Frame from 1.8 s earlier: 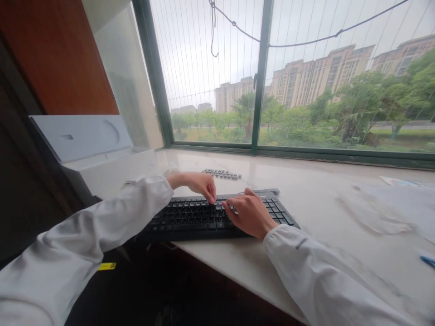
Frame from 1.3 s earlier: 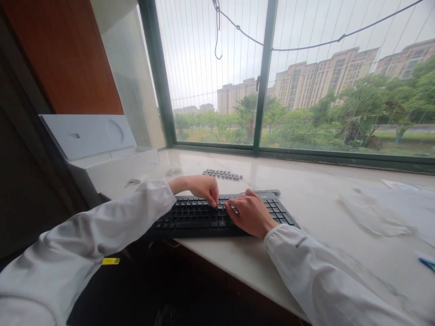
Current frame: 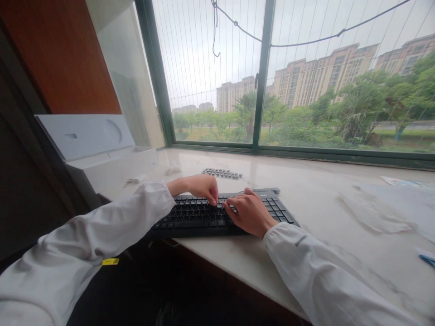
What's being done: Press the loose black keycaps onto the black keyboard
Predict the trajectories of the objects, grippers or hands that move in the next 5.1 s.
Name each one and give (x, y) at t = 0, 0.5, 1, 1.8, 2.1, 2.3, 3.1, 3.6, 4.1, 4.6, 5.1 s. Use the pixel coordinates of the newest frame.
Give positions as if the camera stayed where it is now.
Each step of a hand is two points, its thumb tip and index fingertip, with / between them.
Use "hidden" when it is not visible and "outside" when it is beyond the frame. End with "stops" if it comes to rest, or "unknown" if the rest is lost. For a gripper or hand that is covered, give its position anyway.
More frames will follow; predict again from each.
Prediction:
left hand: (216, 205)/(217, 203) (216, 206)/(217, 203) (216, 206)/(216, 199) (214, 208)/(213, 202) (214, 207)/(213, 201) (215, 206)/(214, 200) (215, 208)/(214, 200) (215, 207)/(213, 200) (215, 208)/(213, 200) (215, 206)/(213, 197) (223, 167)/(224, 168)
right hand: (226, 203)/(233, 212) (226, 203)/(233, 212) (226, 203)/(232, 213) (226, 203)/(233, 213) (226, 204)/(232, 212) (226, 204)/(232, 213) (222, 213)/(219, 213) (222, 214)/(217, 213) (218, 211)/(225, 219) (220, 209)/(222, 215) (222, 205)/(220, 207)

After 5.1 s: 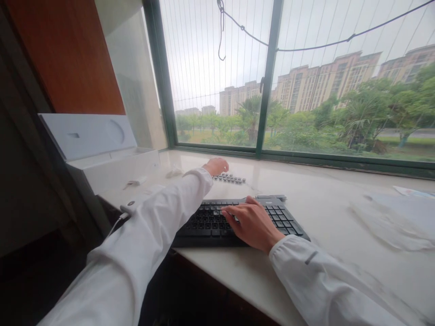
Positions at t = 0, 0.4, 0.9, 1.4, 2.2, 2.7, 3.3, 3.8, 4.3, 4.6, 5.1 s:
black keycap: hidden (231, 174) (230, 167) (209, 208) (210, 213) stops
left hand: (226, 171)/(227, 172) (231, 172)/(233, 173) (231, 168)/(229, 166) (207, 212)/(209, 210) (209, 216)/(212, 215) (210, 214)/(208, 215) (206, 213)/(211, 215) (205, 213)/(204, 216) (205, 215)/(202, 217) stops
right hand: (226, 212)/(224, 215) (228, 211)/(231, 221) (228, 212)/(233, 222) (225, 214)/(230, 222) (226, 216)/(230, 225) (225, 217)/(230, 225) (222, 220)/(217, 218) (220, 223)/(213, 217) stops

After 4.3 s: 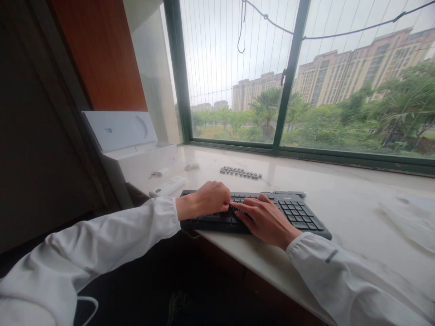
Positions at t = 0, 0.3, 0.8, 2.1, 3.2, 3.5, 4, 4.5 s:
left hand: (225, 203)/(222, 205) (225, 203)/(221, 207) (225, 204)/(221, 207) (230, 202)/(229, 198) (230, 205)/(231, 200) (230, 203)/(231, 200) (228, 207)/(222, 195) (227, 209)/(224, 194)
right hand: (239, 211)/(231, 204) (239, 212)/(231, 204) (239, 211)/(232, 204) (239, 211)/(232, 205) (239, 212)/(232, 205) (238, 212)/(232, 207) (238, 207)/(238, 214) (237, 207)/(237, 213)

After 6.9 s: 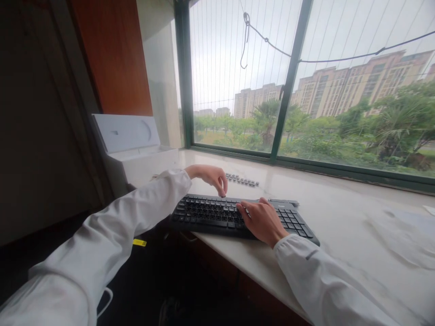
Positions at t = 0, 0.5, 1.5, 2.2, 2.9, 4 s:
black keycap: (224, 195) (223, 203) (223, 206) (222, 206) (222, 211) (222, 208)
left hand: (225, 197)/(225, 194) (221, 207)/(222, 204) stops
right hand: (239, 204)/(244, 213) (239, 205)/(243, 214) (238, 206)/(243, 214) (238, 206)/(242, 215) (227, 216)/(222, 214) (228, 215)/(221, 209)

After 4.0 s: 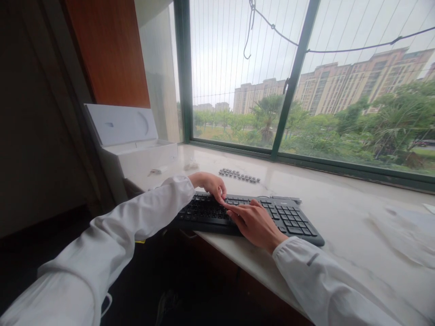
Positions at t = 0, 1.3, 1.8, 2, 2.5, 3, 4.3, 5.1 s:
black keycap: hidden hidden hidden hidden (238, 173) (246, 160) (216, 205) (214, 208)
left hand: (223, 207)/(221, 201) (223, 208)/(222, 199) (229, 172)/(228, 172) (234, 169)/(236, 170) (239, 173)/(239, 171) (248, 160)/(247, 159) (218, 204)/(215, 202) (216, 209)/(217, 206)
right hand: (231, 213)/(223, 207) (232, 211)/(226, 211) (235, 206)/(237, 216) (236, 206)/(239, 216) (238, 205)/(241, 217) (239, 204)/(241, 214) (235, 209)/(239, 218) (234, 209)/(238, 218)

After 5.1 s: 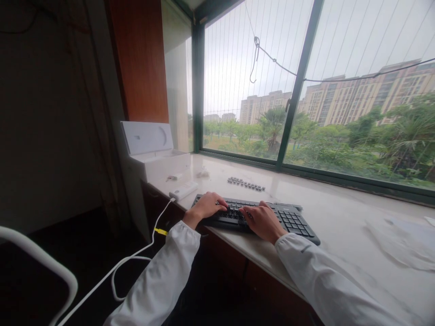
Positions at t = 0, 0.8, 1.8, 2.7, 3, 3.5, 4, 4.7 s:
right hand: (243, 208)/(246, 217) (243, 209)/(245, 217) (243, 209)/(245, 216) (242, 209)/(243, 215) (242, 209)/(243, 214) (243, 209)/(241, 212) (242, 210)/(241, 212) (234, 210)/(230, 210)

